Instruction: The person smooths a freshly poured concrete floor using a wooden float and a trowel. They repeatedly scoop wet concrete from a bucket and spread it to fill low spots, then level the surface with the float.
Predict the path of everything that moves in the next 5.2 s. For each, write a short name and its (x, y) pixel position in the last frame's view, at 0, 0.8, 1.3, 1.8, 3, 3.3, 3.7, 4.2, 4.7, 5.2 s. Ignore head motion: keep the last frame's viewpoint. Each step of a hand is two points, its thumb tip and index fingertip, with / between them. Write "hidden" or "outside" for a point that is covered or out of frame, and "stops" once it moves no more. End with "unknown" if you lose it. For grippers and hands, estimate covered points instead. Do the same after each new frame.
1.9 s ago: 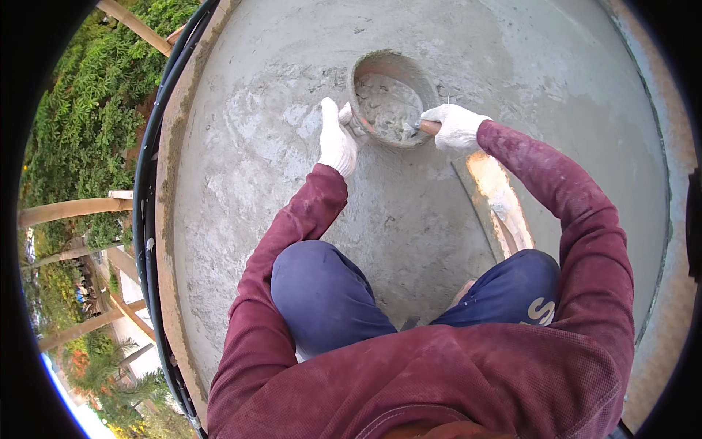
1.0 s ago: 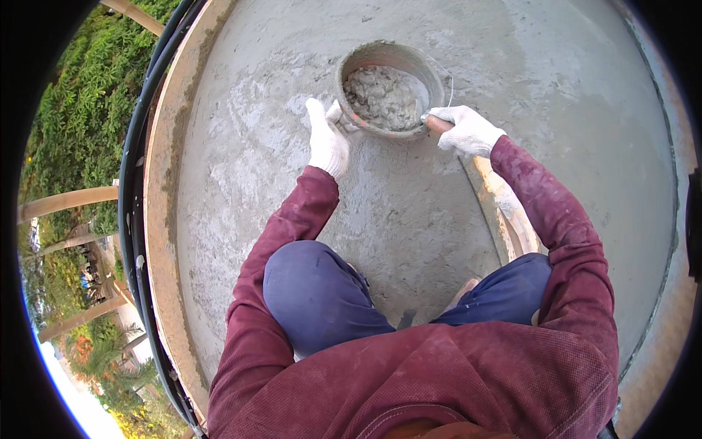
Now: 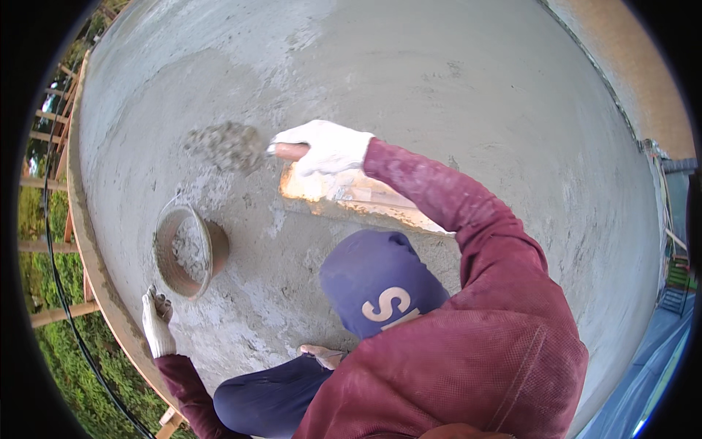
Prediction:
pointed steel trowel with wooden handle: (250, 149) (449, 85) (457, 84) (426, 68) (421, 83) (469, 80) (432, 38) (416, 54) (421, 38) (419, 46)
left hand: (145, 294)/(153, 286) (260, 296)/(262, 299) (272, 294)/(275, 299) (261, 291)/(264, 295) (261, 271)/(263, 273) (247, 290)/(251, 292) (238, 277)/(241, 276) (237, 283)/(241, 281) (230, 288)/(235, 286) (224, 290)/(230, 289)
right hand: (303, 171)/(276, 145) (467, 99)/(466, 89) (466, 90)/(468, 90) (430, 74)/(430, 83) (436, 92)/(437, 87) (471, 89)/(471, 93) (438, 59)/(441, 47) (432, 78)/(429, 64) (433, 77)/(424, 58) (437, 76)/(434, 58)

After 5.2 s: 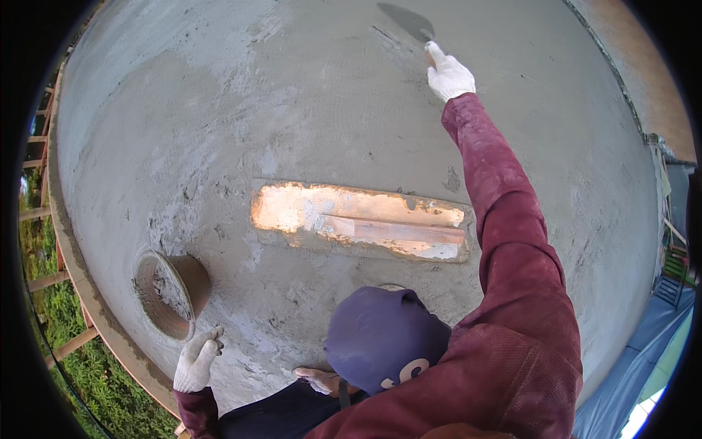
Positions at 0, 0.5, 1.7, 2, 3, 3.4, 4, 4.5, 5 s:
pointed steel trowel with wooden handle: (417, 30) (467, 54) (265, 172) (185, 232) (154, 286) (157, 268) (171, 287) (172, 250) (184, 252)
long wooden float: (361, 221) (361, 221) (361, 221) (361, 221) (400, 113) (405, 95) (530, 175) (443, 71) (535, 140)
left hand: (212, 342)/(219, 333) (215, 331)/(220, 322) (278, 203)/(300, 193) (193, 243)/(206, 240) (154, 300)/(166, 292) (160, 284)/(171, 277) (168, 299)/(178, 289) (170, 260)/(181, 260) (182, 264)/(193, 263)
right hand: (438, 67)/(436, 45) (476, 86)/(473, 66) (303, 211)/(312, 164) (349, 245)/(339, 194) (410, 126)/(410, 93) (430, 116)/(419, 86) (530, 181)/(548, 162) (456, 80)/(453, 56) (537, 139)/(549, 124)

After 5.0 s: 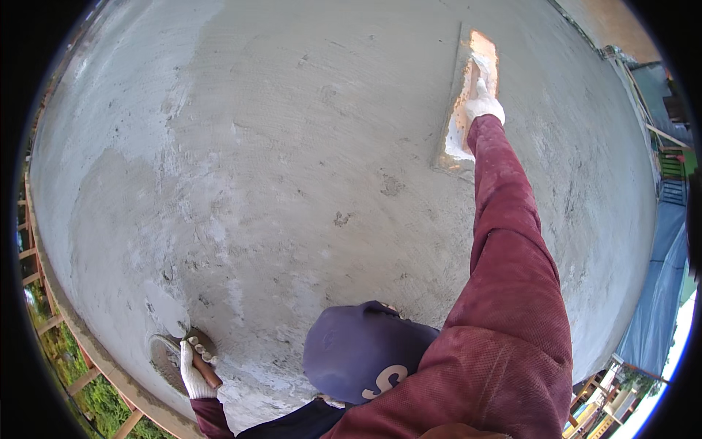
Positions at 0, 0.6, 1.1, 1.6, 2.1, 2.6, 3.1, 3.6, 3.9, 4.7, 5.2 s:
pointed steel trowel with wooden handle: (180, 333) (178, 355) (173, 380) (171, 374) (180, 416) (194, 417) (192, 403) (210, 430) outside outside outside
long wooden float: (469, 101) (527, 274) (459, 126) (275, 232) (394, 76) (201, 224) (233, 258) (182, 211) (164, 193) (168, 212) (181, 177)
left hand: (182, 343)/(190, 339) (177, 369)/(184, 359) (175, 391)/(180, 379) (175, 383)/(181, 372) (194, 420)/(191, 414) (199, 413)/(201, 411) (194, 404)/(200, 398) (214, 430)/(218, 425) outside/(232, 437) outside outside
right hand: (471, 99)/(479, 78) (528, 275)/(548, 270) (463, 122)/(483, 112) (314, 224)/(296, 192) (395, 62)/(416, 45) (223, 203)/(211, 178) (284, 230)/(254, 216) (208, 197)/(188, 178) (182, 175)/(161, 159) (215, 204)/(198, 183) (221, 171)/(207, 145)

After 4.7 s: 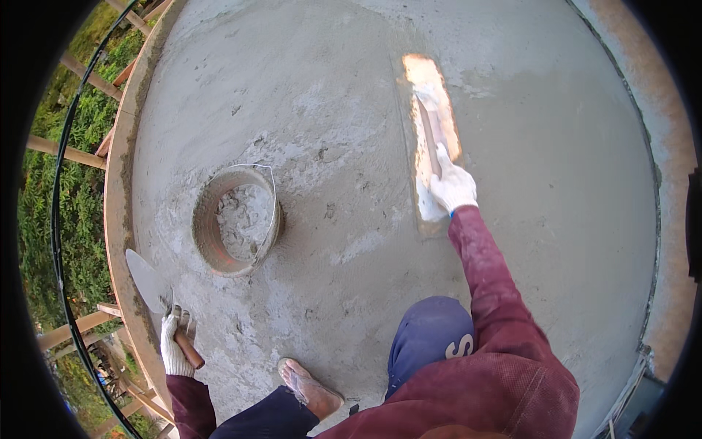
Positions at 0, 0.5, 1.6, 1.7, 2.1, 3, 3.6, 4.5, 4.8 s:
pointed steel trowel with wooden handle: (165, 302) (179, 313) (187, 259) (182, 254) (192, 253) (285, 109) (154, 176) (148, 377) (147, 367)
long wooden float: (431, 140) (466, 140) (381, 219) (408, 232) (459, 191) (384, 208) (383, 192) (309, 204) (321, 272)
concrete bucket with wire handle: (237, 219) (237, 219) (237, 219) (237, 219) (237, 219) (237, 219) (237, 219) (220, 345) (220, 343)
left hand: (170, 319)/(171, 308) (180, 328)/(184, 319) (186, 263)/(193, 262) (188, 265)/(192, 258) (203, 257)/(206, 250) (295, 144)/(291, 141) (164, 180)/(171, 188) (157, 379)/(162, 383) (158, 370)/(163, 368)
right hand: (436, 176)/(440, 146) (465, 169)/(475, 142) (420, 263)/(413, 230) (450, 284)/(458, 249) (459, 228)/(482, 202) (396, 223)/(408, 186) (385, 198)/(385, 163) (317, 205)/(303, 174) (360, 280)/(336, 251)

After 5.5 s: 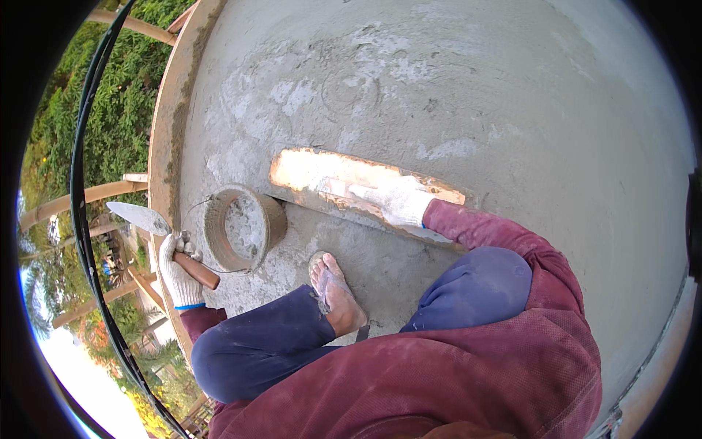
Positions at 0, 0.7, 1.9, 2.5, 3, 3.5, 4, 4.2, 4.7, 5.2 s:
pointed steel trowel with wooden handle: (160, 232) (173, 188) (336, 153) (390, 187) (350, 198) (351, 195) (356, 143) (389, 71) (395, 69) (382, 74)
long wooden float: (362, 192) (514, 217) (507, 236) stops
concrete bucket with wire handle: (244, 227) (275, 203) (314, 168) (346, 177) (330, 177) (330, 175) (308, 195) (298, 202) (278, 195) (278, 195)
left hand: (169, 234)/(176, 237) (177, 205)/(188, 219) (241, 169)/(258, 171) (279, 163)/(288, 158) (251, 177)/(261, 169) (244, 180)/(254, 172) (228, 212)/(251, 209) (220, 220)/(242, 215) (231, 297)/(208, 257) (249, 293)/(222, 248)
right hand: (381, 206)/(355, 192) (528, 265)/(538, 237) (395, 170)/(380, 151) (433, 198)/(415, 174) (389, 214)/(369, 191) (404, 220)/(378, 191) (425, 186)/(397, 139) (438, 108)/(417, 78) (428, 83)/(421, 71) (408, 90)/(407, 78)

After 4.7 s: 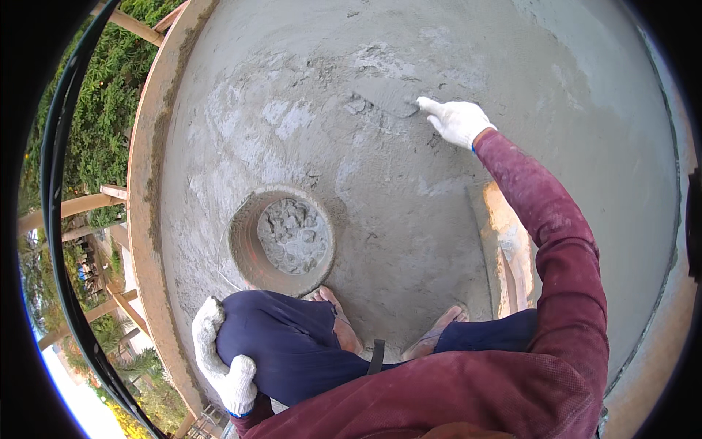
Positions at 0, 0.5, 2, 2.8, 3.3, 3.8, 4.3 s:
pointed steel trowel with wooden handle: (399, 101) (384, 104) (381, 22) (404, 44) (389, 80) (503, 69) (460, 114)
left hand: (253, 360)/(213, 311) (270, 354)/(230, 304) (258, 360)/(231, 311) (259, 359)/(237, 308) (257, 360)/(240, 308) (240, 368)/(230, 312) (248, 378)/(237, 322)
right hand: (432, 119)/(424, 105) (412, 124)/(409, 110) (401, 66)/(403, 46) (420, 101)/(419, 76) (415, 113)/(409, 91) (516, 101)/(517, 95) (486, 144)/(482, 124)

